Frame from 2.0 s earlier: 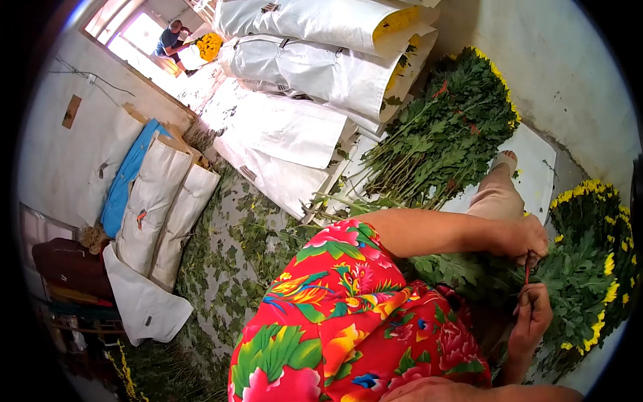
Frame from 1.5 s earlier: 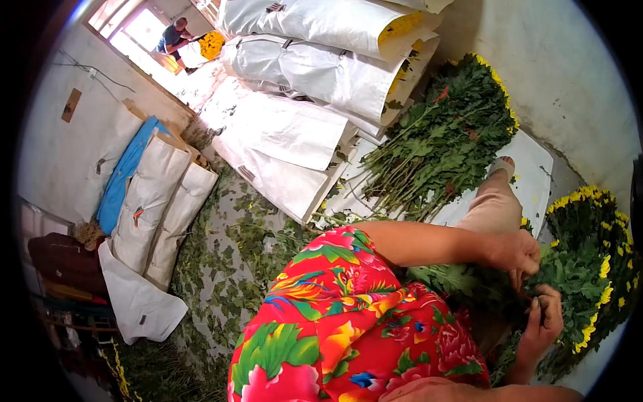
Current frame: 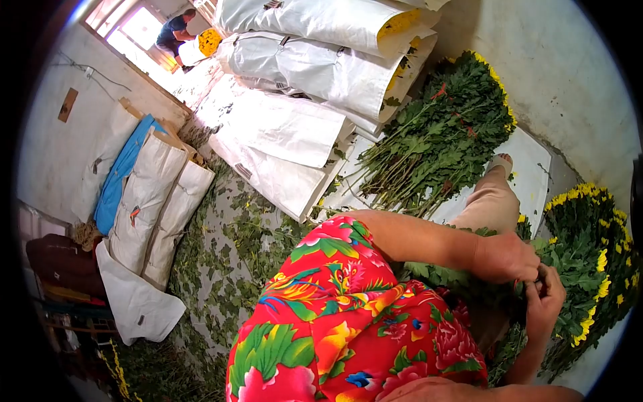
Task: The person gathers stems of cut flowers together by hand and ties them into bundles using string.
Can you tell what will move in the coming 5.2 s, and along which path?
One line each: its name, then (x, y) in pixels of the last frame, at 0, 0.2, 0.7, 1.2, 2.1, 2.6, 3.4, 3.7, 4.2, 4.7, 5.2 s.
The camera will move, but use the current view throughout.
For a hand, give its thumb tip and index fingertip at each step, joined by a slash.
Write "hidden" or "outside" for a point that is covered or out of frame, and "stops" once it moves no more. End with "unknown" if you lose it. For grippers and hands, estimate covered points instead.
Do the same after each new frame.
bunch of yellow chrysanthemums: (532, 281) (532, 278) (538, 277) (540, 275) (630, 263) hidden hidden hidden hidden hidden hidden
red string: hidden hidden hidden hidden hidden hidden (539, 275) (528, 262) (523, 255) stops
left hand: (521, 279)/(523, 277) (523, 286)/(523, 281) (515, 268)/(517, 265) (500, 285)/(526, 248) unknown
right hand: (533, 281)/(536, 278) (526, 275)/(532, 274) (533, 288)/(534, 276) (525, 305)/(532, 291) (587, 289)/(611, 270) unknown

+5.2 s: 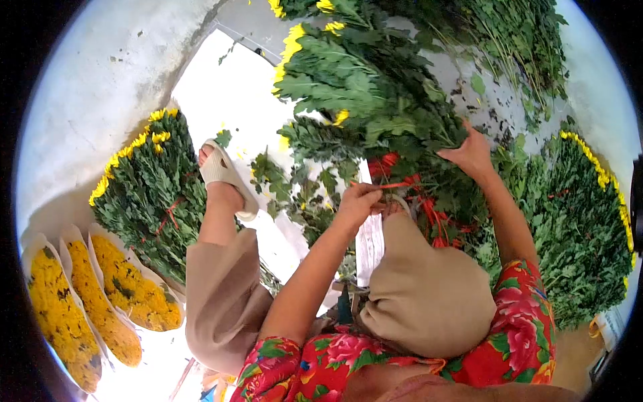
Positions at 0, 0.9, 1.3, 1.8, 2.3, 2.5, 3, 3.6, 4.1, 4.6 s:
bunch of yellow chrysanthemums: (332, 141) (332, 141) (370, 148) (338, 173) (340, 169) (344, 162) (339, 174) (330, 177) (331, 175) (319, 185)
red string: (392, 186) (373, 188) (383, 189) (393, 188) hidden hidden hidden (376, 192) (376, 194) (371, 192)
left hand: (379, 191)/(379, 189) (369, 202)/(372, 199) (350, 183)/(354, 179) (333, 170)/(346, 162) (330, 169)/(347, 157) (332, 168)/(348, 157) (336, 179)/(349, 165) (333, 180)/(347, 174) (330, 182)/(343, 179) (322, 182)/(334, 178)
right hand: (443, 155)/(463, 123) (410, 160)/(401, 141) (408, 166)/(407, 154) (435, 127)/(436, 112) (422, 170)/(423, 145) (417, 177)/(419, 152) (394, 196)/(388, 184) (413, 163)/(413, 146) (379, 213)/(371, 196) (404, 155)/(409, 141)

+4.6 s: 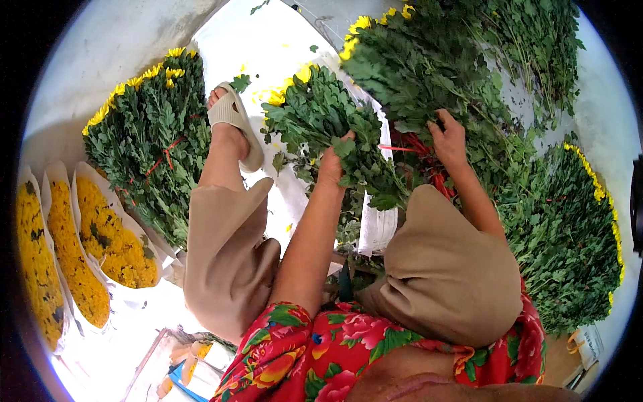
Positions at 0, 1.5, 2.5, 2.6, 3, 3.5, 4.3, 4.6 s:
bunch of yellow chrysanthemums: (342, 136) (343, 135) (356, 115) (356, 115) (362, 114) (347, 134) (345, 130) (349, 116)
left hand: (350, 129)/(360, 129) (335, 129)/(344, 124) (320, 117)/(352, 106) (341, 119)/(354, 112) (364, 125)/(375, 120) (336, 127)/(349, 125) (328, 126)/(340, 121) (338, 120)/(349, 115)
right hand: (429, 123)/(434, 112) (445, 134)/(455, 115) (431, 182)/(419, 155) (431, 182)/(417, 157) (427, 144)/(431, 119) (488, 121)/(490, 103) (433, 132)/(434, 115) (447, 156)/(444, 135)

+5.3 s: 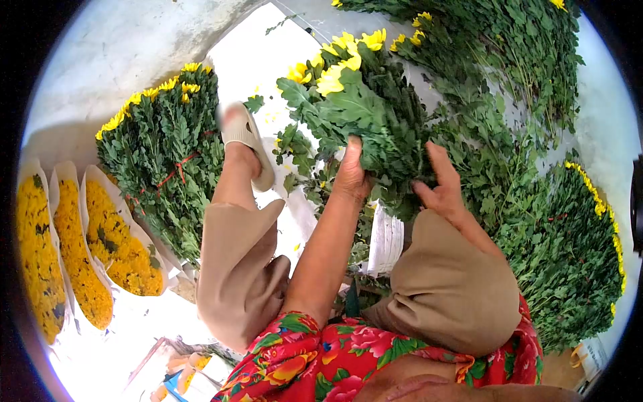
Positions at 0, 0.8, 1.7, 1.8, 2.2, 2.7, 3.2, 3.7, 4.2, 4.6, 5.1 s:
bunch of yellow chrysanthemums: (377, 126) (377, 125) (366, 134) (361, 132) (365, 137) (369, 132) (357, 140) (348, 143) (355, 138) (358, 144) (363, 151)
left hand: (351, 129)/(373, 122) (382, 154)/(384, 133) (362, 137)/(369, 133) (360, 135)/(369, 132) (363, 139)/(372, 134) (369, 143)/(378, 138) (361, 141)/(371, 140) (342, 140)/(351, 134) (345, 134)/(354, 131) unknown
right hand: (414, 185)/(426, 139) (418, 193)/(418, 157) (467, 102)/(472, 91) (473, 96)/(475, 90) (466, 110)/(469, 93) (426, 179)/(413, 153) (397, 186)/(383, 166) (463, 78)/(468, 65) (451, 89)/(461, 67) (481, 122)/(483, 97) (464, 169)/(467, 131)

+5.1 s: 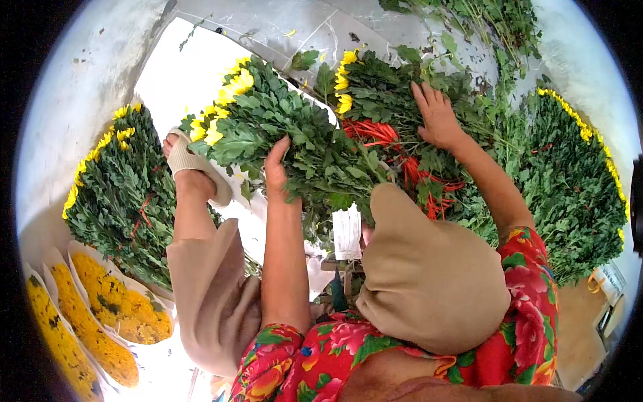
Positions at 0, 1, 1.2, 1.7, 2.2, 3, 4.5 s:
bunch of yellow chrysanthemums: (299, 141) hidden hidden hidden outside outside (263, 390)
left hand: (284, 138)/(296, 129) (156, 361)/(114, 297) (208, 351)/(156, 338) outside outside (385, 391)/outside outside/(278, 399)

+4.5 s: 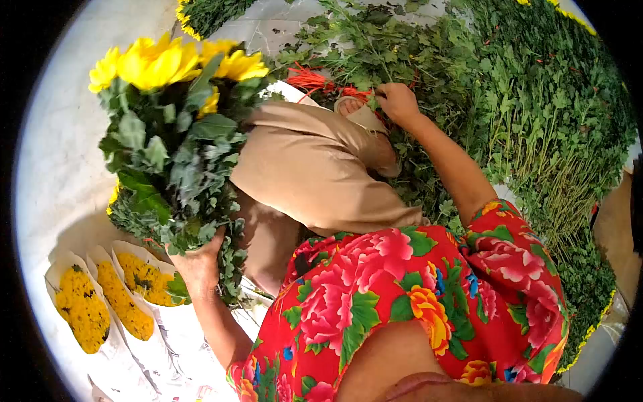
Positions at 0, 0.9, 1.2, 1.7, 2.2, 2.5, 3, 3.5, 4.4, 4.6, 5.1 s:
bunch of yellow chrysanthemums: (181, 166) (167, 172) (163, 169) (167, 164) (165, 172) (167, 175) (158, 171) (184, 196) (236, 195) (238, 223) (230, 229)
red string: (364, 94) (391, 100) (404, 89) (407, 89) (404, 90) (403, 91) (443, 69) (392, 88) (193, 207) (201, 214) (224, 235)
left hand: (219, 227)/(201, 214) (219, 236)/(200, 225) (218, 234)/(211, 232) (214, 223)/(211, 222) (222, 235)/(214, 231) (225, 241)/(214, 232) (209, 238)/(198, 227) (218, 286)/(215, 249) (272, 216)/(234, 204) (219, 228)/(211, 221) (199, 227)/(215, 227)
right hand: (379, 97)/(380, 91) (414, 94)/(409, 89) (434, 86)/(435, 80) (428, 90)/(423, 82) (428, 89)/(421, 82) (426, 91)/(422, 87) (503, 64)/(505, 67) (261, 167)/(257, 158) (214, 220)/(214, 219) (217, 212)/(216, 212) (207, 220)/(197, 217)

